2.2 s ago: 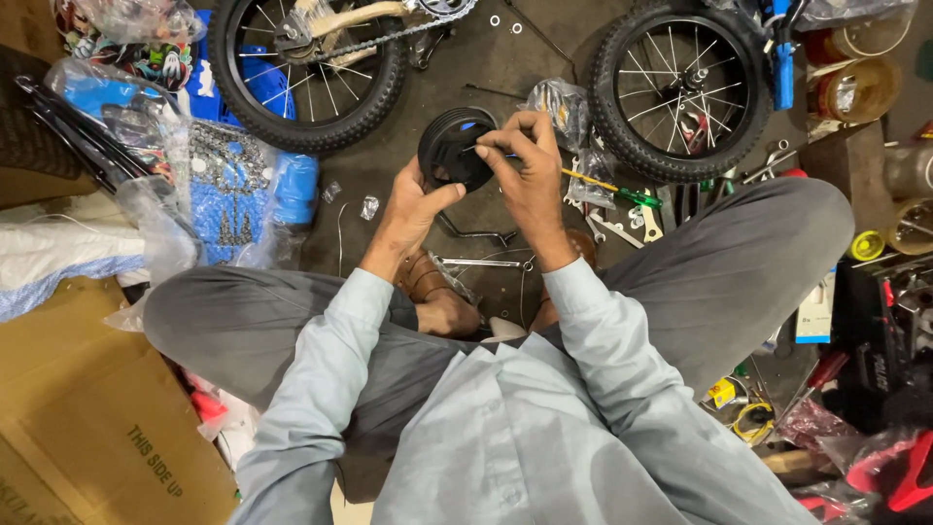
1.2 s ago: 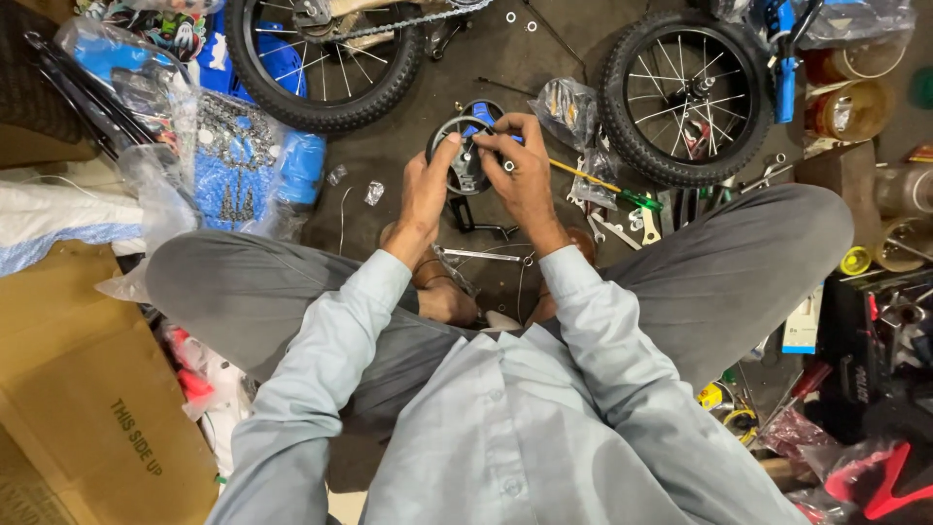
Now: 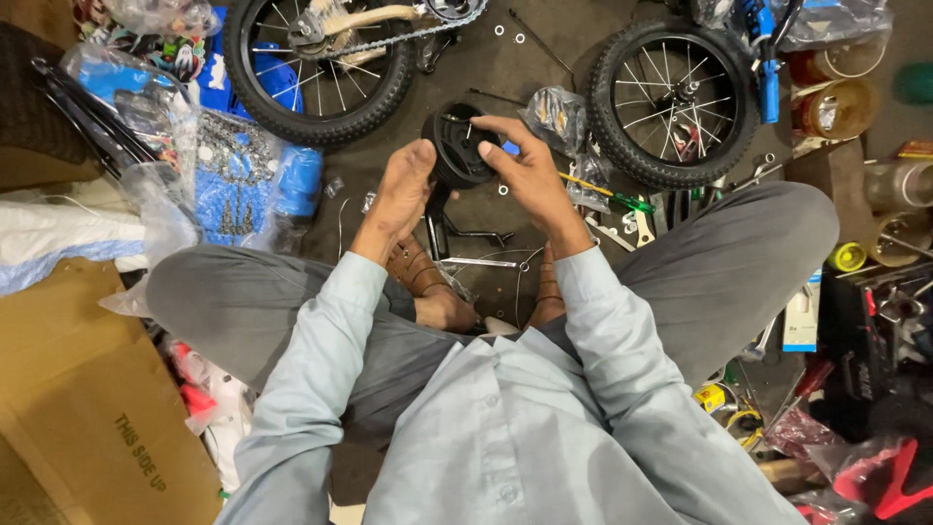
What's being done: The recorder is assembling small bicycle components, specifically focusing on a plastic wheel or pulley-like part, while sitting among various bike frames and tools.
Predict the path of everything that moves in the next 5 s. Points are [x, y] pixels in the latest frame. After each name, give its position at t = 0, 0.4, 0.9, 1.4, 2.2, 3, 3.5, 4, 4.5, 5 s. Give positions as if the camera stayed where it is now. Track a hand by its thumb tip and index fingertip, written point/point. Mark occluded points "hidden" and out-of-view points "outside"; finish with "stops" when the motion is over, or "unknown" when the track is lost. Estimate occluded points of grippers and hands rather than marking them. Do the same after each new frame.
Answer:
black plastic training wheel with bracket: [462, 146] [467, 138] [475, 152] [478, 164] [470, 205] [398, 185] [412, 168] [450, 165] [444, 166] [446, 172]
thin metal pin: [468, 131] [465, 123] hidden hidden hidden hidden [447, 102] [464, 156] [454, 165] [455, 171]
left hand: [428, 145]/[455, 153] [416, 135]/[444, 152] [461, 159]/[462, 139] [454, 168]/[470, 158] [458, 208]/[467, 213] [391, 190]/[400, 191] [406, 174]/[409, 171] [448, 180]/[435, 158] [444, 188]/[420, 159] [448, 194]/[425, 162]
right hand: [482, 150]/[476, 123] [480, 132]/[484, 101] [510, 163]/[512, 134] [504, 130]/[488, 111] [456, 179]/[440, 178] [419, 130]/[433, 124] [454, 99]/[457, 101] [473, 159]/[473, 148] [467, 168]/[466, 159] [465, 175]/[464, 167]

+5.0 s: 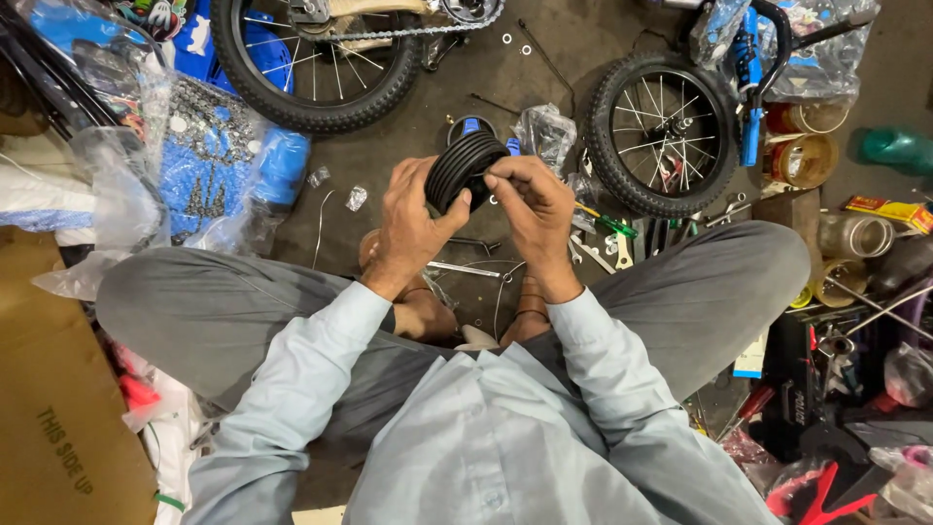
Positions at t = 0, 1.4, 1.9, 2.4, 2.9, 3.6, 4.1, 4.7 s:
black plastic training wheel with bracket: [468, 174] [461, 188] [465, 203] [464, 203] [463, 202] [463, 185] [460, 189] [456, 174]
thin metal pin: [483, 175] [475, 179] [472, 200] [470, 200] [468, 199] [470, 176] [466, 178] hidden
left hand: [468, 196]/[447, 160] [449, 168]/[444, 191] [442, 161]/[443, 214] [447, 159]/[442, 206] [452, 161]/[440, 207] [442, 152]/[432, 194] [436, 156]/[437, 194] [423, 140]/[452, 173]
right hand: [492, 180]/[493, 172] [478, 181]/[479, 170] [476, 199]/[476, 191] [477, 202]/[479, 192] [475, 202]/[473, 191] [478, 181]/[480, 166] [475, 186]/[473, 175] [554, 199]/[558, 206]

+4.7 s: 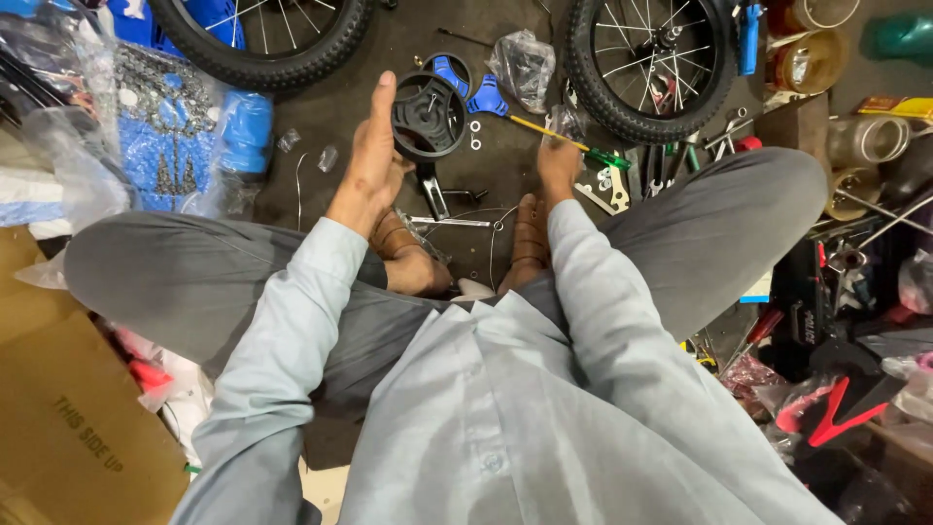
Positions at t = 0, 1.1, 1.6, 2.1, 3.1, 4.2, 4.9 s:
black plastic training wheel with bracket: [427, 115] [429, 104] [424, 104] [418, 119] [422, 131] [428, 154] [425, 133]
pliers with dark red handles: hidden [586, 145] [578, 96] [484, 176] [450, 176] [466, 177] [493, 169]
thin metal pin: hidden hidden hidden hidden [434, 128] [439, 154] hidden
left hand: [384, 79]/[423, 115] [386, 66]/[430, 95] [384, 61]/[425, 91] [389, 71]/[424, 94] [412, 85]/[416, 127] [441, 118]/[417, 151] [399, 89]/[433, 108]
right hand: [544, 138]/[550, 145] [577, 135]/[601, 151] [614, 142]/[605, 145] [528, 185]/[518, 162] [508, 189]/[512, 153] [516, 190]/[524, 167] [539, 194]/[553, 200]

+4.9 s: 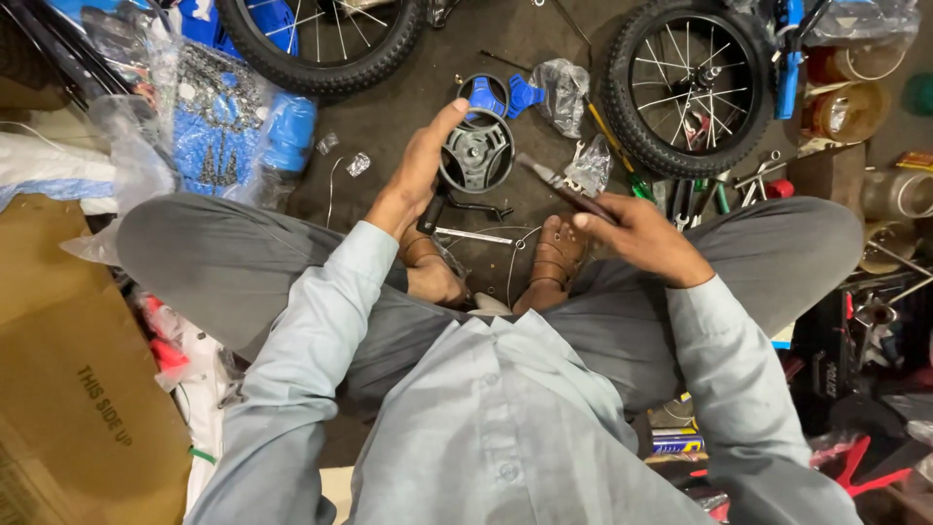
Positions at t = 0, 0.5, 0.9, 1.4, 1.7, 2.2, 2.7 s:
black plastic training wheel with bracket: [475, 150] [457, 131] [459, 130] [456, 125] [471, 117] [490, 118] [493, 119]
pliers with dark red handles: [566, 190] [526, 186] [521, 179] stops
left hand: [458, 107]/[485, 128] [428, 98]/[459, 117] [428, 96]/[461, 113] [423, 90]/[460, 119] [443, 83]/[473, 114] [476, 94]/[479, 121] [477, 101]/[482, 118]
right hand: [578, 219]/[589, 226] [528, 207]/[536, 192] [487, 233]/[488, 233] [486, 231]/[491, 223] [528, 126]/[525, 120] [514, 124]/[514, 113] [513, 124]/[511, 113]

